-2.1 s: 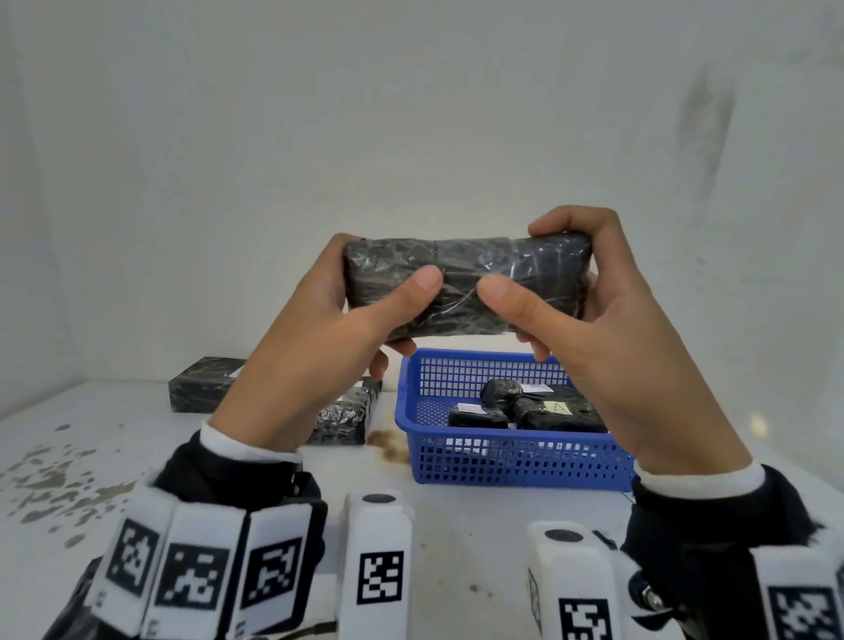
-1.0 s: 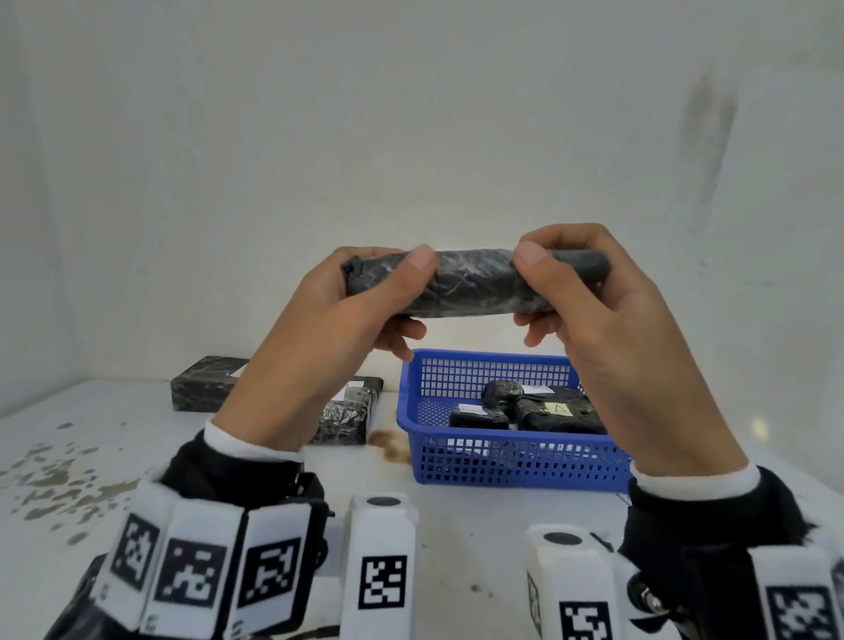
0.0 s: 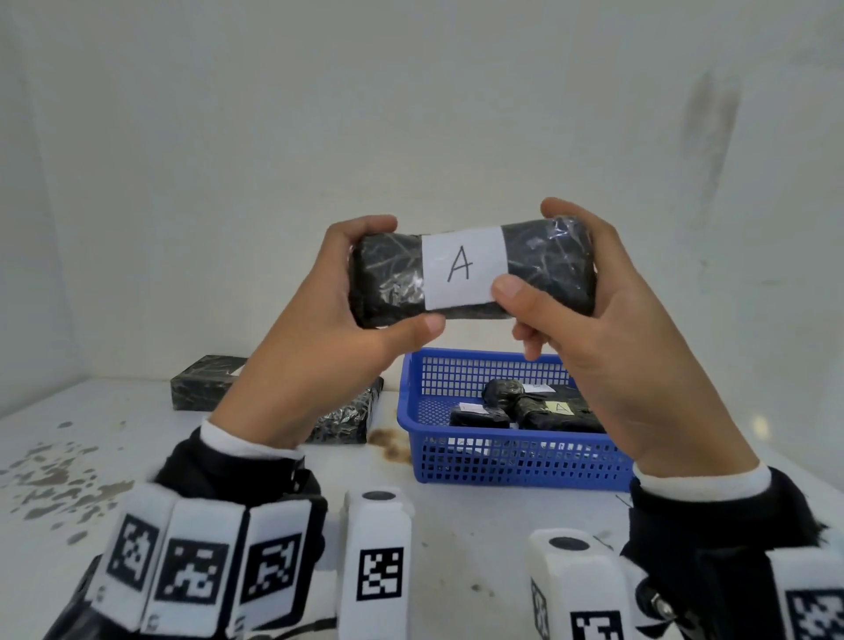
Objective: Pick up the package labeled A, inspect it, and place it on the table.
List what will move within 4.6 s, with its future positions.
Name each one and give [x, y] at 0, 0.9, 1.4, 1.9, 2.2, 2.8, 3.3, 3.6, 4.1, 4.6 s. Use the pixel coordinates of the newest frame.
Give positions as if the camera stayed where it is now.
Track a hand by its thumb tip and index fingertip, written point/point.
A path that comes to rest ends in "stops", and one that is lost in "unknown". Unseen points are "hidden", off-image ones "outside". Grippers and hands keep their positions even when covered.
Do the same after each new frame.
long black wrapped package labeled A: [472, 271] [466, 277] [466, 298] [473, 292] [472, 313] [464, 301] [464, 288] [467, 283] [469, 290] [465, 281]
left hand: [458, 319]/[406, 218] [394, 237]/[394, 239] [416, 239]/[415, 266] [428, 242]/[404, 246] [442, 259]/[431, 258] [482, 284]/[459, 236] [452, 265]/[462, 226] [456, 263]/[462, 226] [459, 273]/[474, 264] [450, 290]/[425, 238]
right hand: [494, 276]/[533, 203] [543, 247]/[530, 231] [510, 259]/[523, 267] [498, 275]/[493, 259] [503, 273]/[493, 298] [499, 261]/[476, 245] [486, 268]/[482, 263] [487, 278]/[475, 251] [461, 289]/[475, 274] [467, 318]/[510, 195]

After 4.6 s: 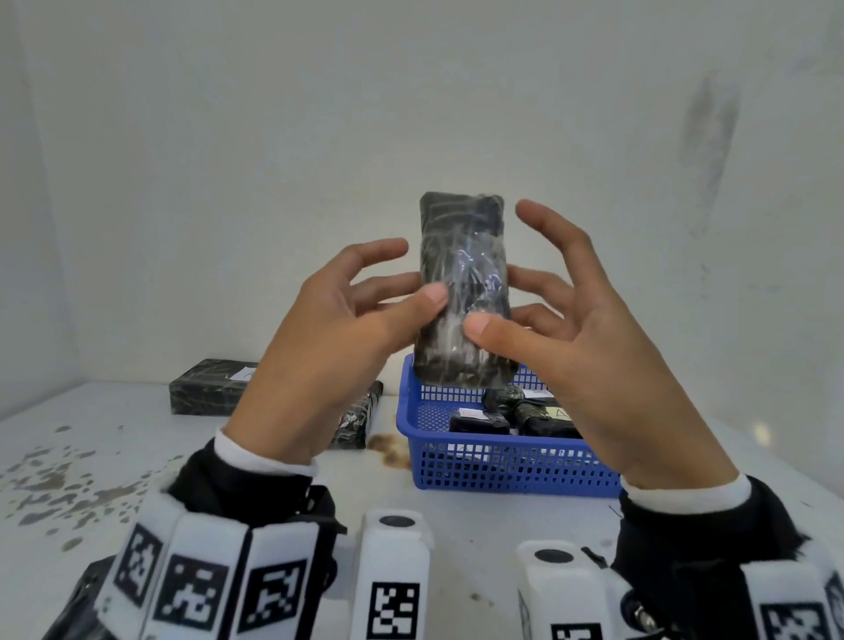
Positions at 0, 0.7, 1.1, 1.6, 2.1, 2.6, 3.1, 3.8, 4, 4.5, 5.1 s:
long black wrapped package labeled A: [464, 288] [465, 302] [473, 315] [472, 318] [467, 312] [472, 303] [455, 287] [466, 290] [456, 297] [469, 324] [465, 335]
left hand: [449, 296]/[425, 244] [442, 283]/[450, 264] [454, 284]/[459, 265] [459, 274]/[466, 251] [453, 261]/[464, 272] [477, 271]/[462, 293] [447, 299]/[426, 255] [463, 290]/[439, 234] [437, 293]/[435, 238] [447, 274]/[446, 265] [447, 271]/[445, 258]
right hand: [467, 325]/[510, 201] [479, 287]/[472, 241] [498, 283]/[490, 262] [490, 270]/[482, 240] [485, 277]/[467, 251] [496, 281]/[469, 275] [458, 327]/[487, 204] [486, 297]/[490, 228] [480, 299]/[486, 223] [493, 280]/[477, 241] [484, 281]/[469, 259]

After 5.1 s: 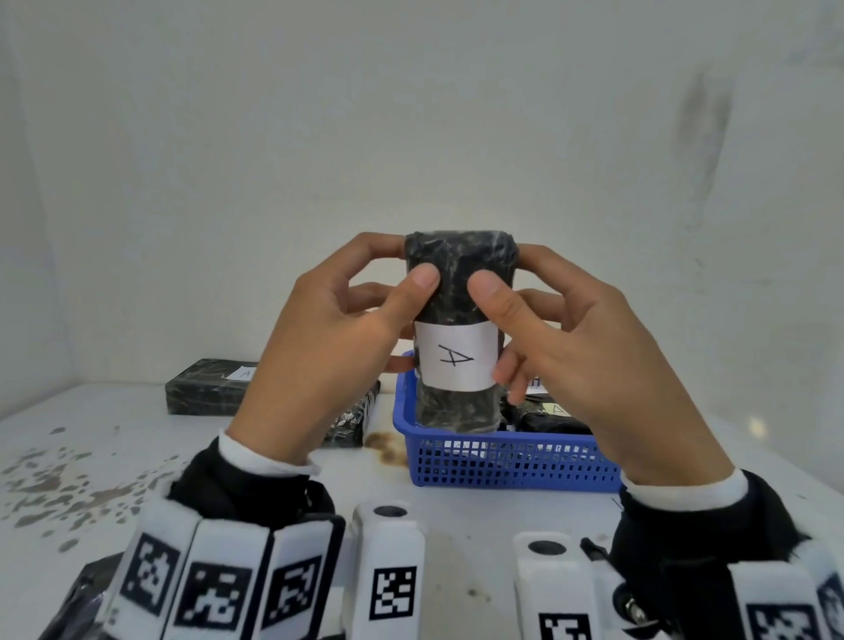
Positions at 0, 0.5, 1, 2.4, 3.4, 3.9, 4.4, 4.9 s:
long black wrapped package labeled A: [458, 331] [443, 322] [409, 275] [454, 284] [452, 285] [364, 318] [183, 402] [232, 420]
left hand: [439, 267]/[437, 254] [441, 250]/[437, 274] [376, 241]/[370, 200] [416, 254]/[399, 256] [438, 292]/[363, 229] [323, 357]/[326, 281] [142, 426]/[141, 392] [199, 439]/[190, 407]
right hand: [475, 276]/[462, 255] [482, 279]/[448, 286] [480, 277]/[482, 222] [513, 258]/[517, 225] [501, 262]/[522, 242] [431, 325]/[440, 304] [306, 462]/[328, 441] [265, 448]/[294, 434]

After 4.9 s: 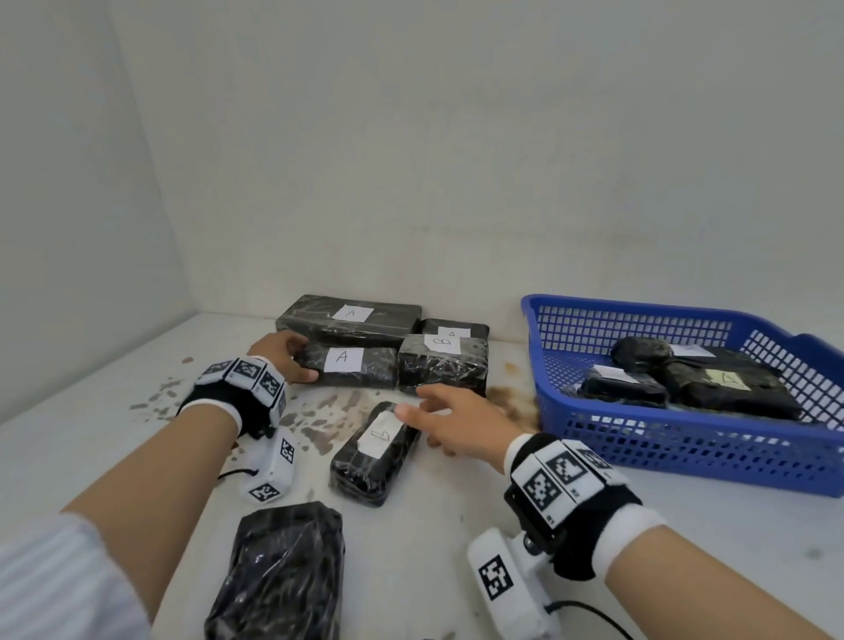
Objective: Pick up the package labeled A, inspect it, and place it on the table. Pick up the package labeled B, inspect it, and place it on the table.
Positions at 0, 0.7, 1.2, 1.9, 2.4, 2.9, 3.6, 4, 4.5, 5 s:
small black wrapped package labeled B: [376, 453] [446, 374] outside outside outside outside outside outside outside outside
left hand: [315, 380]/[301, 346] [367, 292]/[362, 281] [755, 220]/[706, 131] [843, 251]/[795, 129] outside/[843, 137] outside outside/[843, 185] outside/[836, 179] [826, 153]/[795, 182] [831, 163]/[839, 188]
right hand: [393, 404]/[413, 386] [473, 357]/[465, 311] outside outside outside outside outside outside outside outside

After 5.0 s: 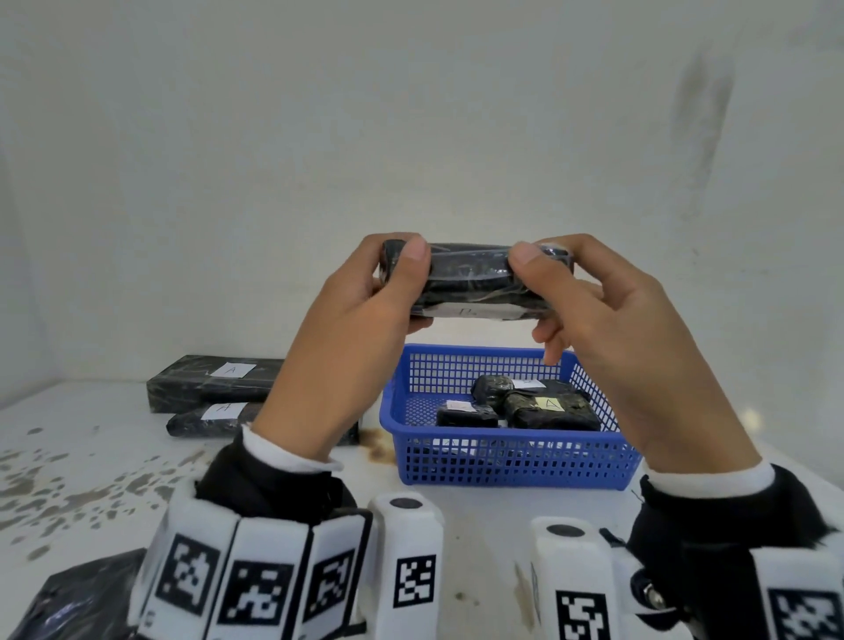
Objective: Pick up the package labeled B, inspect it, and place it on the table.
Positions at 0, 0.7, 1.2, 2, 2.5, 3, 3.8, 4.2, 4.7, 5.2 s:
small black wrapped package labeled B: [473, 280] [478, 274] [478, 277] [474, 283] [480, 276] [469, 264] [465, 274] [458, 272] [460, 275] [464, 289]
left hand: [429, 241]/[452, 255] [477, 283]/[425, 203] [451, 280]/[428, 203] [423, 232]/[432, 239] [465, 245]/[448, 256] [417, 237]/[441, 240] [480, 273]/[411, 218] [451, 265]/[415, 198] [420, 255]/[424, 216] [407, 240]/[435, 244]
right hand: [512, 248]/[505, 276] [511, 271]/[543, 195] [505, 268]/[513, 217] [529, 242]/[509, 200] [514, 244]/[516, 206] [542, 243]/[514, 232] [497, 282]/[521, 213] [487, 287]/[502, 211] [488, 273]/[507, 193] [519, 244]/[502, 232]

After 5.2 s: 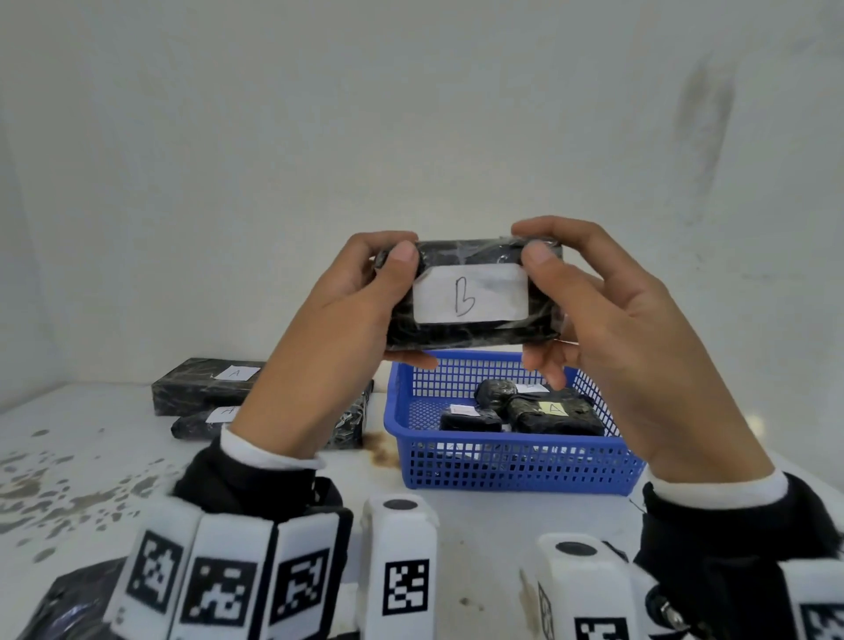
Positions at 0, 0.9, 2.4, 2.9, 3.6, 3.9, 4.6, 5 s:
small black wrapped package labeled B: [471, 294] [466, 302] [477, 287] [466, 280] [482, 285] [480, 299] [469, 326] [475, 304]
left hand: [415, 245]/[442, 249] [432, 247]/[438, 259] [471, 266]/[479, 262] [450, 293]/[441, 265] [465, 287]/[457, 235] [465, 278]/[458, 252] [468, 270]/[457, 256] [466, 265]/[468, 267]
right hand: [526, 250]/[508, 238] [493, 277]/[503, 236] [475, 294]/[483, 263] [488, 297]/[508, 203] [484, 284]/[486, 230] [490, 275]/[476, 253] [494, 266]/[478, 261] [496, 266]/[479, 267]

